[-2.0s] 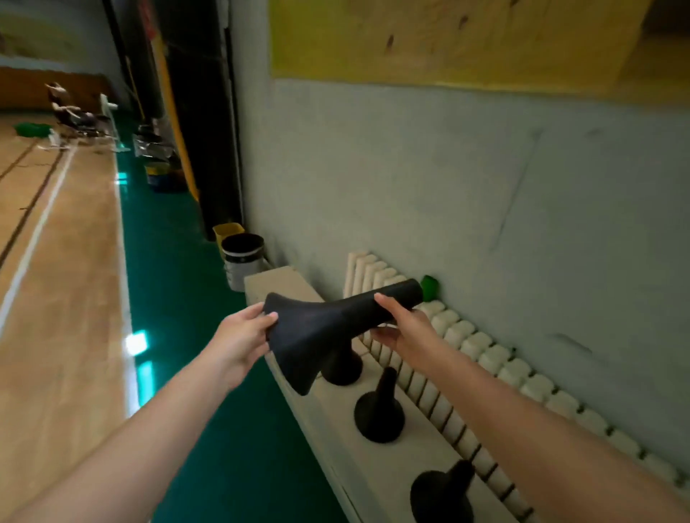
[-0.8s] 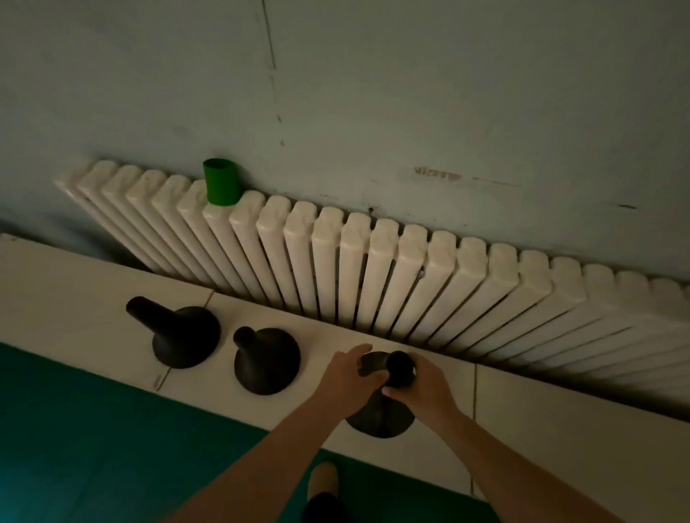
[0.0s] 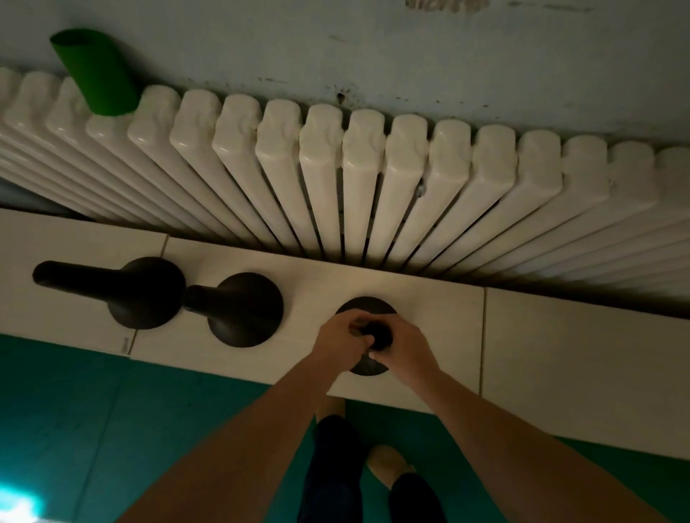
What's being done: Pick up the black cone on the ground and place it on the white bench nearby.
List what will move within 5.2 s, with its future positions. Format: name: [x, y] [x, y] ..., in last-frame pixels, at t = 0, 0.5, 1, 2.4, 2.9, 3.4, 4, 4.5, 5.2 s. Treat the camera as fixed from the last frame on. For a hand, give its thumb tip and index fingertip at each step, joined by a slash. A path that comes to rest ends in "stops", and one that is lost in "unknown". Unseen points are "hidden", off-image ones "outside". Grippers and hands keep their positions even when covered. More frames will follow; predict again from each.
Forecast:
left hand: [368, 341]/[372, 321] [333, 337]/[339, 329] [130, 456]/[152, 427] unknown
right hand: [366, 352]/[371, 321] [395, 331]/[376, 316] [271, 341]/[257, 341] unknown

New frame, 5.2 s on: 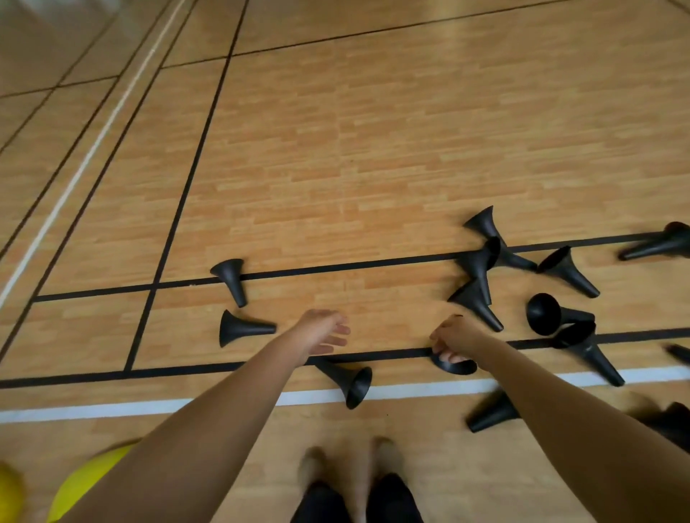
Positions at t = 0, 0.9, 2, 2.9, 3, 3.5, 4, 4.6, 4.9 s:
black cone: [347, 381] [347, 381] [335, 359] [451, 235] [497, 245] outside hidden hidden hidden
left hand: [345, 317]/[348, 321] [318, 345]/[320, 349] [310, 340]/[295, 332] [356, 137]/[367, 116] [386, 124]/[402, 85] unknown
right hand: [440, 337]/[435, 343] [377, 356]/[374, 365] [348, 359]/[348, 358] [488, 246]/[529, 238] [559, 274]/[623, 267] unknown

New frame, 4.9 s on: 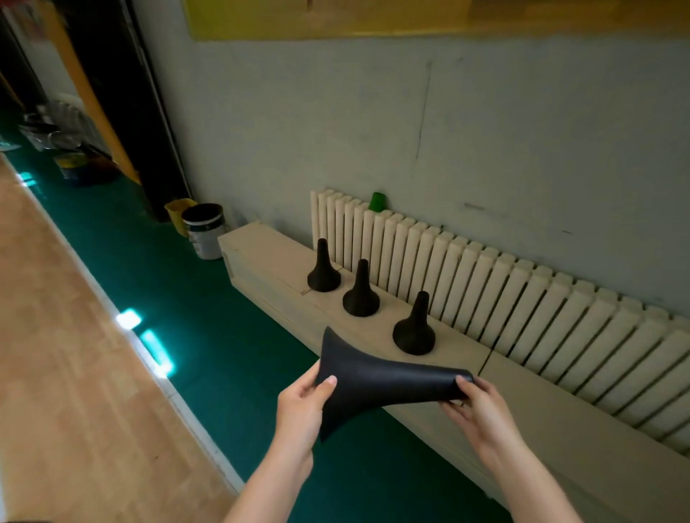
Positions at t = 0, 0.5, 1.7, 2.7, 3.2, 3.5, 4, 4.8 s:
black cone: [372, 383] [387, 293] [355, 244] [361, 275] [353, 282] [353, 282] hidden hidden
left hand: [334, 383]/[327, 360] [347, 268]/[352, 266] [340, 230]/[343, 230] [357, 258]/[361, 260] [315, 238]/[316, 244] [260, 256]/[262, 255] [202, 455]/[202, 454] outside
right hand: [454, 382]/[466, 372] [445, 298]/[452, 298] [364, 240]/[376, 237] [360, 269]/[363, 264] [333, 239]/[327, 240] [282, 247]/[279, 251] [209, 379]/[206, 387] outside

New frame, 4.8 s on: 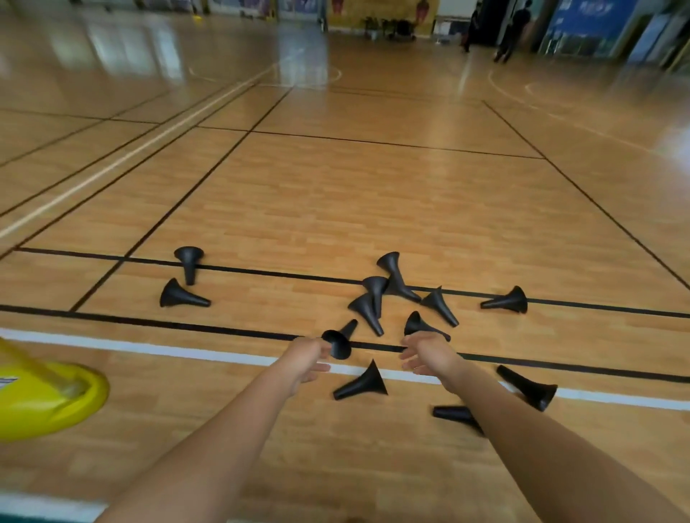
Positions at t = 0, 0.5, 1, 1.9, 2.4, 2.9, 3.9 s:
left hand: [328, 343]/[330, 347] [345, 310]/[343, 315] [299, 281]/[297, 286] [111, 238]/[122, 245] [124, 201]/[132, 204] [95, 200]/[103, 203] [71, 184]/[79, 191]
right hand: [407, 338]/[402, 342] [410, 312]/[407, 316] [361, 283]/[358, 291] [182, 221]/[185, 227] [180, 194]/[179, 199] [151, 188]/[153, 194] [134, 182]/[138, 188]

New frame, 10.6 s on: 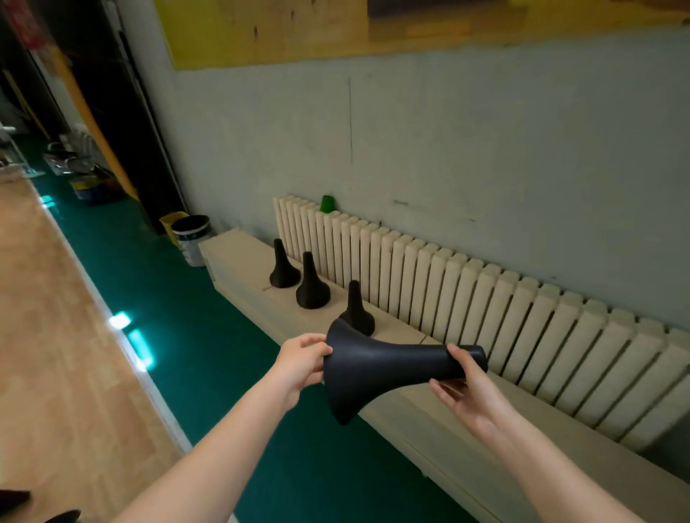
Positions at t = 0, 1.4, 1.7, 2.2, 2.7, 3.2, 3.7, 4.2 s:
black cone: [383, 367] [363, 284] [359, 308] [359, 325] [360, 329] [358, 329] [358, 329] hidden
left hand: [328, 349]/[331, 339] [355, 246]/[357, 248] [354, 268]/[355, 271] [351, 285]/[351, 289] [346, 289]/[350, 293] [328, 264]/[334, 272] [276, 268]/[285, 270] [140, 412]/[156, 406]
right hand: [443, 350]/[450, 358] [352, 258]/[359, 251] [354, 281]/[358, 272] [353, 295]/[355, 288] [354, 297]/[357, 288] [360, 271]/[358, 270] [303, 256]/[299, 256] [184, 351]/[176, 355]

